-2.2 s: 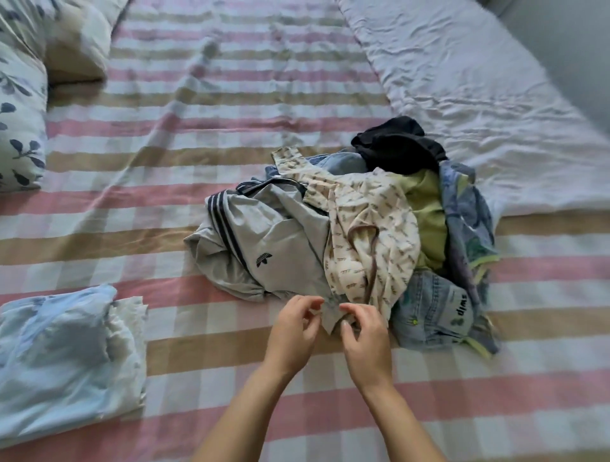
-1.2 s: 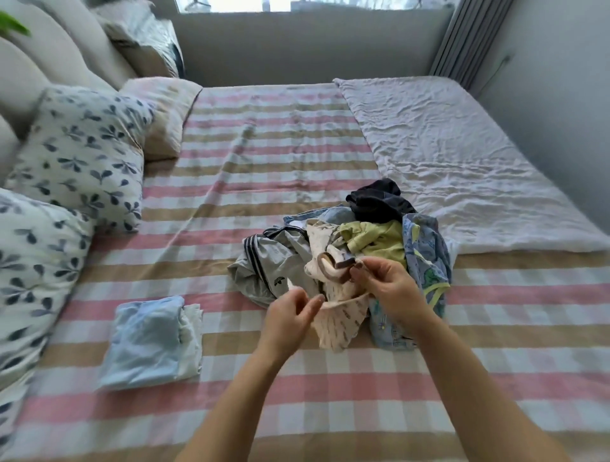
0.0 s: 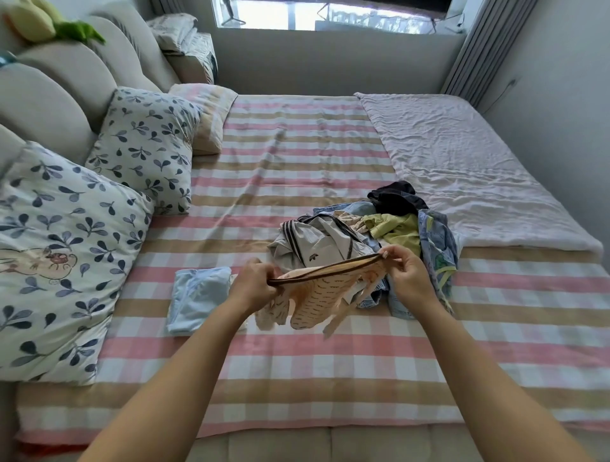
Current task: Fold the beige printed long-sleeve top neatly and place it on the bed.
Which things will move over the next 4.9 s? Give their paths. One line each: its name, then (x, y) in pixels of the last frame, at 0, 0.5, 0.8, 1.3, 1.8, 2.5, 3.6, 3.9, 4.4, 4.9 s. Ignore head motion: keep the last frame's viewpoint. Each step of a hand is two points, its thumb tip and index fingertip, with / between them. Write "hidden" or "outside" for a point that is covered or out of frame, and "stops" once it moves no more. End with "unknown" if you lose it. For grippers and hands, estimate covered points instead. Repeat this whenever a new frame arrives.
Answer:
beige printed long-sleeve top: (319, 293) (329, 316) (333, 316) (335, 312) (334, 304) (327, 298) (286, 339) (286, 363) (290, 347) (290, 334)
left hand: (278, 285)/(275, 283) (301, 297)/(315, 296) (303, 307)/(323, 306) (284, 309)/(291, 299) (284, 290)/(291, 289) (261, 251)/(259, 254) (220, 279)/(217, 294) (239, 293)/(235, 305) (252, 286)/(250, 289) (261, 275)/(256, 272)
right hand: (383, 258)/(375, 258) (394, 244)/(385, 250) (394, 247)/(384, 251) (381, 270)/(374, 274) (396, 268)/(390, 267) (396, 241)/(387, 245) (364, 296)/(361, 303) (349, 306)/(346, 311) (337, 286)/(333, 287) (323, 279)/(326, 275)

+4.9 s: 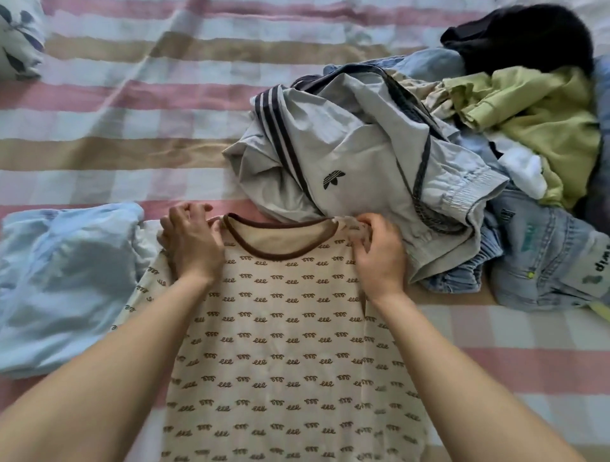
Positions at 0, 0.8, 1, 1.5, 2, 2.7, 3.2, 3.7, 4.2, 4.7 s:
beige printed long-sleeve top: (281, 348) (281, 369) (287, 372) (315, 361) (299, 353) (268, 367) (240, 383) (214, 390) (188, 377) (182, 374)
left hand: (213, 221)/(202, 215) (373, 396)/(366, 391) (389, 397)/(391, 405) (510, 324)/(519, 323) (410, 303)/(424, 300) (62, 417)/(68, 399) (98, 398)/(87, 403) outside outside outside
right hand: (351, 231)/(358, 222) outside/(384, 445) outside/(393, 440) (599, 322)/(596, 318) (567, 317)/(590, 311) (170, 351)/(162, 348) (145, 344)/(140, 342) (105, 345)/(117, 326) (66, 270)/(69, 256) (105, 312)/(123, 281)

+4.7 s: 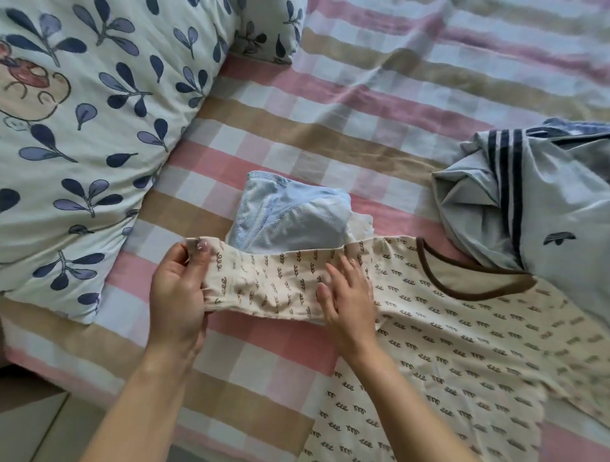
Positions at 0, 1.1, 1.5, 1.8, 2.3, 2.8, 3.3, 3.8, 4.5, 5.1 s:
beige printed long-sleeve top: (443, 371) (459, 381) (465, 377) (466, 357) (463, 358) (498, 371) (517, 373) (600, 413) (450, 358) (428, 350)
left hand: (207, 239)/(214, 247) (373, 268)/(353, 244) (370, 250)/(369, 256) (380, 221)/(369, 214) (432, 301)/(413, 259) outside outside outside (468, 282)/(482, 286) (395, 281)/(400, 283)
right hand: (319, 278)/(327, 257) (527, 335)/(529, 325) (546, 274)/(545, 280) (554, 260)/(552, 258) (506, 328)/(509, 307) outside outside outside (552, 306)/(524, 306) (541, 310)/(542, 305)

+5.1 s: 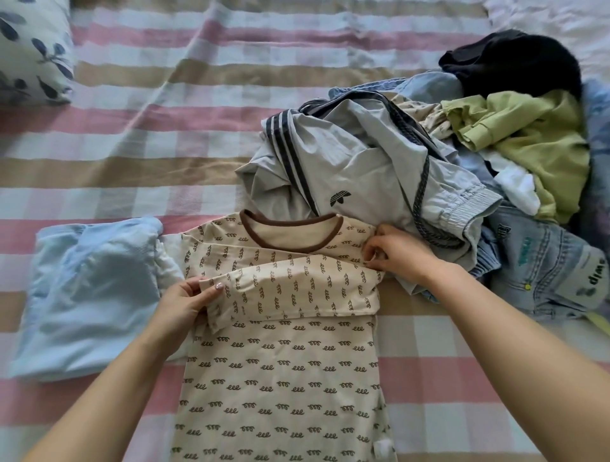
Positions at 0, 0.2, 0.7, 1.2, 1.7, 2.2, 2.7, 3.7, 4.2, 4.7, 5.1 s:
beige printed long-sleeve top: (283, 338) (283, 339) (284, 338) (285, 339) (288, 340) (294, 343) (292, 350) (301, 326) stops
left hand: (221, 288)/(226, 288) (220, 288)/(225, 285) (198, 257)/(204, 266) (236, 278)/(229, 251) (178, 438)/(164, 420) outside outside (194, 268)/(200, 279) (199, 345)/(175, 338) (345, 309)/(343, 307) (393, 288)/(374, 273)
right hand: (362, 261)/(363, 256) (363, 256)/(360, 249) (372, 239)/(376, 241) (316, 311)/(315, 286) (377, 452)/(391, 441) outside outside (387, 257)/(386, 257) (385, 346)/(402, 330) (390, 369)/(398, 356) (393, 373)/(394, 373)

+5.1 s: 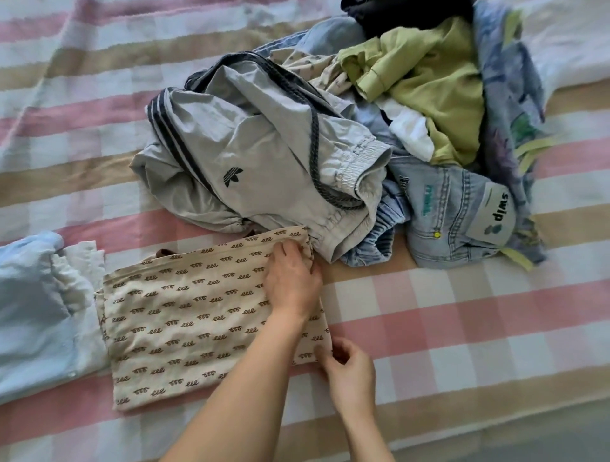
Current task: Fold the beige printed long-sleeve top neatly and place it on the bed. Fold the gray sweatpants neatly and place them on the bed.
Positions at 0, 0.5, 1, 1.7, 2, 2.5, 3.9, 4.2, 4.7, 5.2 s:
beige printed long-sleeve top: (214, 316) (187, 320) (177, 321) (181, 329) (36, 317) (21, 321) (27, 310) stops
gray sweatpants with black stripes: (259, 152) (259, 152) (259, 152) (259, 152) (259, 152) (259, 152) (259, 156) (257, 157) (130, 177) hidden
left hand: (312, 259)/(294, 248) (206, 264)/(206, 250) (105, 304)/(105, 296) (130, 345)/(131, 341) outside outside (347, 199)/(359, 165) (320, 210)/(343, 169) unknown
right hand: (317, 343)/(316, 343) (211, 386)/(195, 369) (117, 399)/(113, 387) (186, 312)/(194, 307) (19, 307)/(19, 299) (14, 324)/(5, 287) (361, 208)/(379, 201) (367, 194)/(366, 196) unknown

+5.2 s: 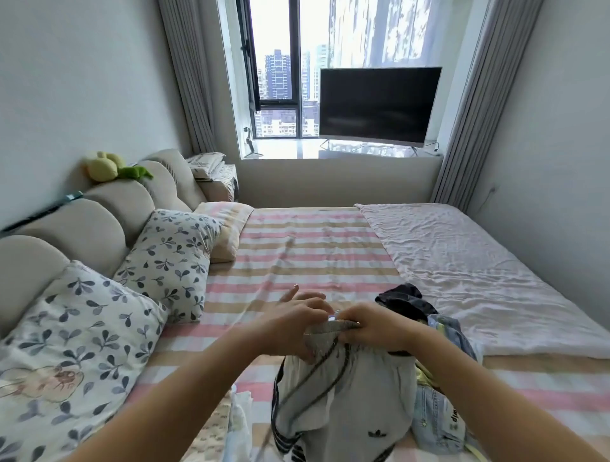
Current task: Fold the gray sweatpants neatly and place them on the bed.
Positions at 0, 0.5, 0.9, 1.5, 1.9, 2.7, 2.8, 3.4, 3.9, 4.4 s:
gray sweatpants with black stripes: (343, 400) (319, 386) (307, 387) (320, 370) (317, 362) (315, 375) (313, 375) (300, 391) (283, 309) (272, 280)
left hand: (318, 359)/(332, 325) (308, 320)/(306, 317) (282, 309)/(266, 303) (242, 296)/(244, 291) (271, 289)/(266, 289) (297, 317)/(316, 300) (288, 320)/(305, 297) (278, 304)/(278, 287) (264, 208)/(262, 200) (260, 254)/(253, 248)
right hand: (338, 334)/(340, 336) (375, 366)/(352, 324) (368, 301)/(358, 295) (374, 277)/(364, 267) (355, 273)/(357, 278) (300, 298)/(313, 294) (312, 295)/(318, 300) (310, 306)/(309, 284) (296, 209)/(295, 201) (292, 249)/(288, 243)

